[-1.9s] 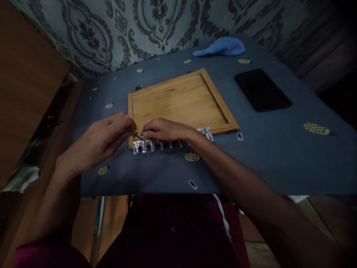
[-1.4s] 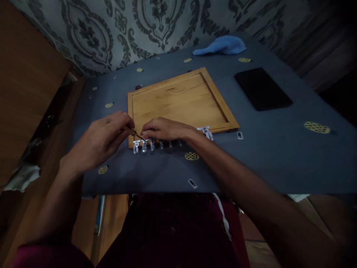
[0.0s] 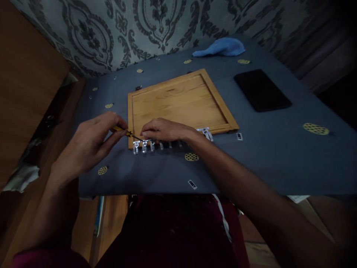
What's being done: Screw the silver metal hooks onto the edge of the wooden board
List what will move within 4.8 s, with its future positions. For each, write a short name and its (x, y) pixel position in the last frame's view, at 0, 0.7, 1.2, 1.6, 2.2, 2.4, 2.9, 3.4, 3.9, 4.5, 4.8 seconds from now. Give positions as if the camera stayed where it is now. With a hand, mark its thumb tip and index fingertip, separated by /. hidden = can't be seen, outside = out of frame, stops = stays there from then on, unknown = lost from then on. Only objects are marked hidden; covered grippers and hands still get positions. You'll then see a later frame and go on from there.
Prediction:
yellow-handled screwdriver: (123, 131) (126, 135) (128, 135) (129, 135) (133, 131) (133, 132) (133, 131) (132, 130) (127, 130) stops
left hand: (126, 131)/(127, 132) (129, 135)/(130, 137) (129, 135)/(132, 137) (130, 137)/(133, 139) (139, 132)/(137, 132) (138, 132)/(138, 132) (135, 133)/(140, 132) (134, 133)/(138, 130) (130, 130)/(132, 127) (132, 133)/(134, 129) (132, 133)/(135, 130)

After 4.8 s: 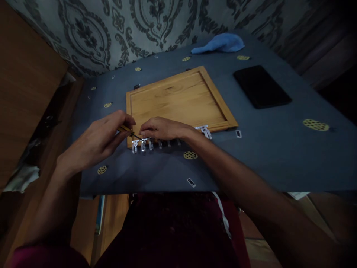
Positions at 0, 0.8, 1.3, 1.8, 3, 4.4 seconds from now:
left hand: (129, 132)/(132, 129) (131, 133)/(132, 132) (135, 131)/(134, 133) (129, 131)/(126, 131) (133, 133)/(129, 133) (133, 132)/(125, 133)

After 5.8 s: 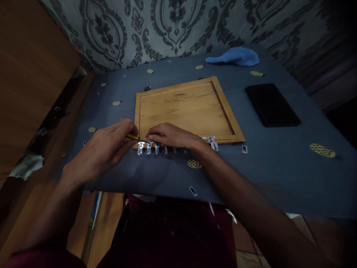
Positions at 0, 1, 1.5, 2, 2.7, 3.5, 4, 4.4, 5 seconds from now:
yellow-handled screwdriver: (133, 137) (137, 137) (141, 135) (140, 135) (139, 136) (132, 136) (123, 136) stops
left hand: (137, 140)/(135, 138) (141, 139)/(140, 141) (147, 139)/(144, 141) (145, 137)/(141, 139) (145, 137)/(141, 141) (136, 138)/(135, 140) (129, 137)/(127, 139) (131, 138)/(129, 140) (131, 139)/(129, 140)
right hand: (148, 137)/(147, 142) (150, 137)/(150, 143) (150, 137)/(153, 143) (150, 137)/(151, 143) (150, 137)/(150, 142) (150, 137)/(151, 142) (145, 137)/(145, 143) (141, 138)/(144, 145) (141, 138)/(145, 146)

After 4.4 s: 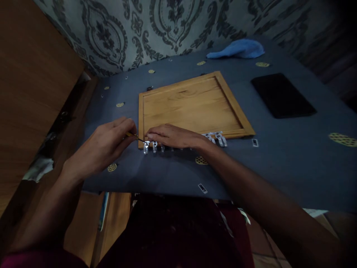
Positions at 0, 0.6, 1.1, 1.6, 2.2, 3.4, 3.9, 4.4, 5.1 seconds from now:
yellow-handled screwdriver: (130, 136) (131, 136) (133, 135) (133, 136) (131, 134) (134, 133) (125, 128) (128, 133) (131, 134)
left hand: (136, 136)/(135, 139) (137, 137)/(135, 139) (138, 137)/(136, 139) (138, 138)/(136, 141) (140, 135)/(135, 136) (139, 134)/(135, 139) (131, 130)/(128, 132) (134, 135)/(130, 139) (137, 136)/(133, 142)

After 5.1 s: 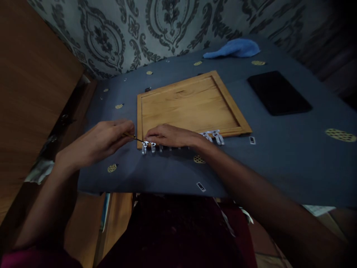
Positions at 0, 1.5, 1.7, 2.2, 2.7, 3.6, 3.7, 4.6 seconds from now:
yellow-handled screwdriver: (128, 135) (131, 132) (131, 132) (132, 133) (127, 132) (129, 135) (129, 135) (108, 127)
left hand: (135, 136)/(131, 142) (139, 132)/(134, 136) (139, 132)/(134, 136) (139, 131)/(133, 137) (133, 132)/(128, 137) (137, 135)/(131, 140) (137, 135)/(131, 140) (116, 127)/(113, 130)
right hand: (147, 139)/(147, 145) (148, 140)/(148, 145) (148, 140)/(148, 145) (148, 140)/(147, 145) (147, 139)/(146, 144) (147, 140)/(146, 144) (147, 140)/(146, 145) (147, 117)/(142, 121)

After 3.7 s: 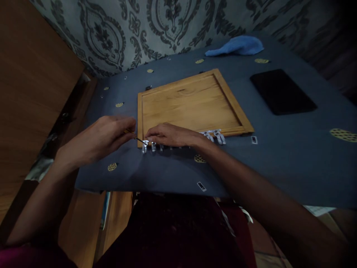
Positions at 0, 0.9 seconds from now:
yellow-handled screwdriver: (129, 134) (108, 126)
left hand: (137, 134)/(131, 139) (116, 126)/(113, 129)
right hand: (148, 139)/(146, 144) (148, 116)/(142, 120)

